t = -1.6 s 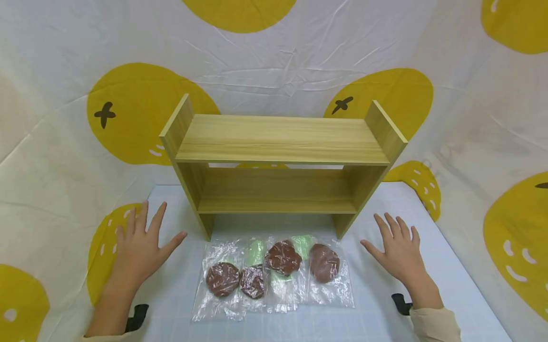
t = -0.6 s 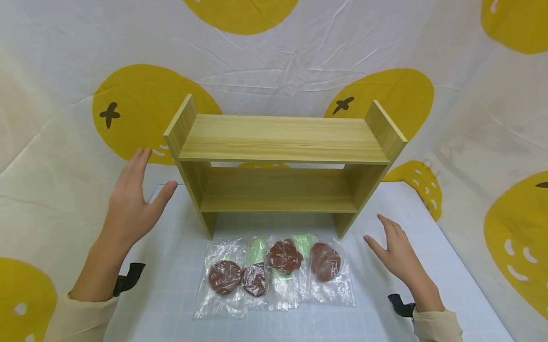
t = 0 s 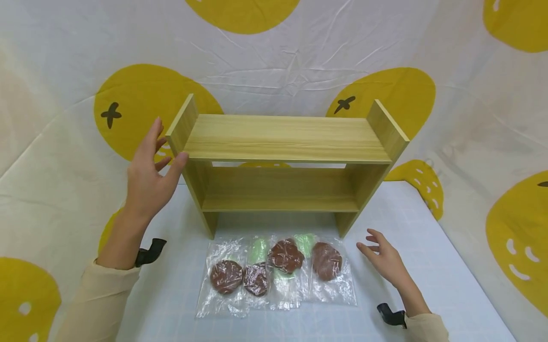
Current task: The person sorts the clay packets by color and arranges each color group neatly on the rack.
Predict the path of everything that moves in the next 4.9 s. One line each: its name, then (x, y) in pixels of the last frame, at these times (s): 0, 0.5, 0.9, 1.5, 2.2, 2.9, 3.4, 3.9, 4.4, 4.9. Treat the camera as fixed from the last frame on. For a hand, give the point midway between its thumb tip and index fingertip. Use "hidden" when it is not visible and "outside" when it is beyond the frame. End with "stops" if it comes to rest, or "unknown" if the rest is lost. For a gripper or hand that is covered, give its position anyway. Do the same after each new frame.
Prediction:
brown clay packet: (329, 267) (329, 267) (329, 267) (329, 267) (326, 263) (328, 261) (313, 259) (291, 259) (257, 241) (236, 225)
left hand: (170, 137) (176, 130) stops
right hand: (364, 238) (354, 249) (349, 253) (346, 259) (340, 259) (340, 259) (331, 256) (310, 253) (274, 239) (248, 228)

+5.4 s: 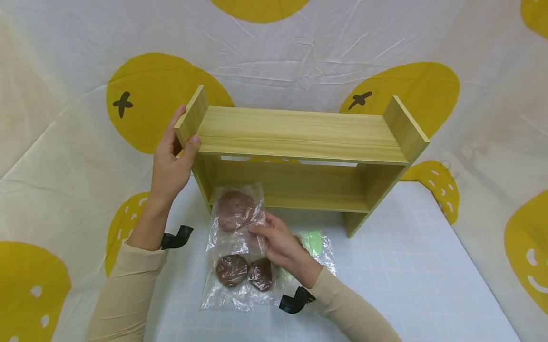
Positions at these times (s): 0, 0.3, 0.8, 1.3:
right hand: (248, 221) (245, 219) (242, 218) (237, 247)

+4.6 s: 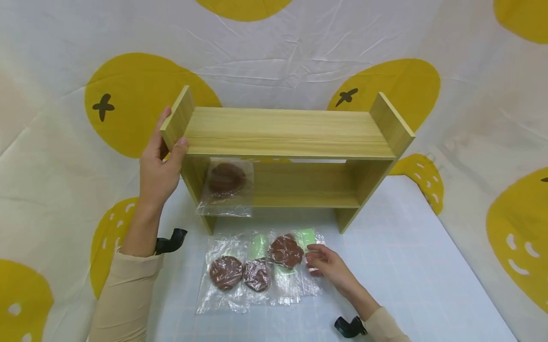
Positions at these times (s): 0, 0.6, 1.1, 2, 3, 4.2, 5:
brown clay packet: (285, 257) (285, 257) (282, 258) (285, 253) (283, 254) (288, 231) (265, 186)
right hand: (308, 255) (308, 259) (303, 263) (300, 256) (301, 263) (302, 237) (276, 194)

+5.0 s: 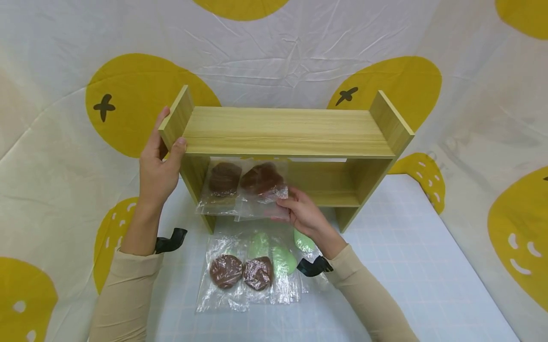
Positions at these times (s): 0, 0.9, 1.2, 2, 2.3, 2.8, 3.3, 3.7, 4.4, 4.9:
right hand: (276, 193) (287, 194) (286, 189) (289, 187) (289, 186) (306, 203) (302, 231) (297, 252) (293, 261) (287, 267)

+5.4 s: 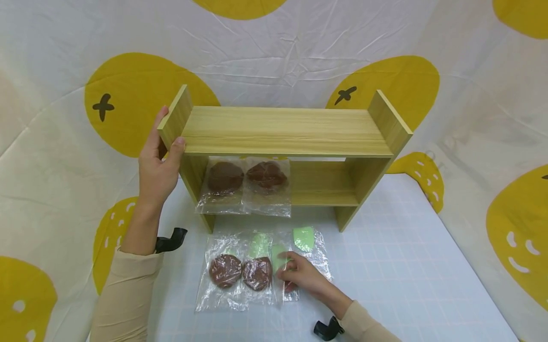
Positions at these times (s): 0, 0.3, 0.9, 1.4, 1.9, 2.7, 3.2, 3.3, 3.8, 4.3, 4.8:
brown clay packet: (258, 271) (259, 269) (260, 264) (276, 263) (305, 259) (328, 228) (308, 198) (306, 195) (301, 188) stops
right hand: (276, 269) (275, 270) (273, 266) (294, 263) (322, 264) (345, 238) (324, 209) (321, 205) (313, 195) (314, 187) (327, 191)

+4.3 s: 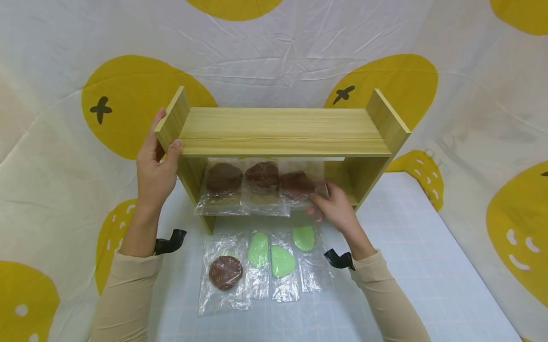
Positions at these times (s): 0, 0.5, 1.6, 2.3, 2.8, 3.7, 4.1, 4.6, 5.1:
brown clay packet: (225, 273) (225, 273) (225, 273) (225, 273) (225, 273) (225, 273) (225, 273) (230, 265) (241, 258)
right hand: (313, 187) (326, 191) (330, 225) (286, 245) (257, 249) (244, 249) (243, 252) (247, 245) (260, 239)

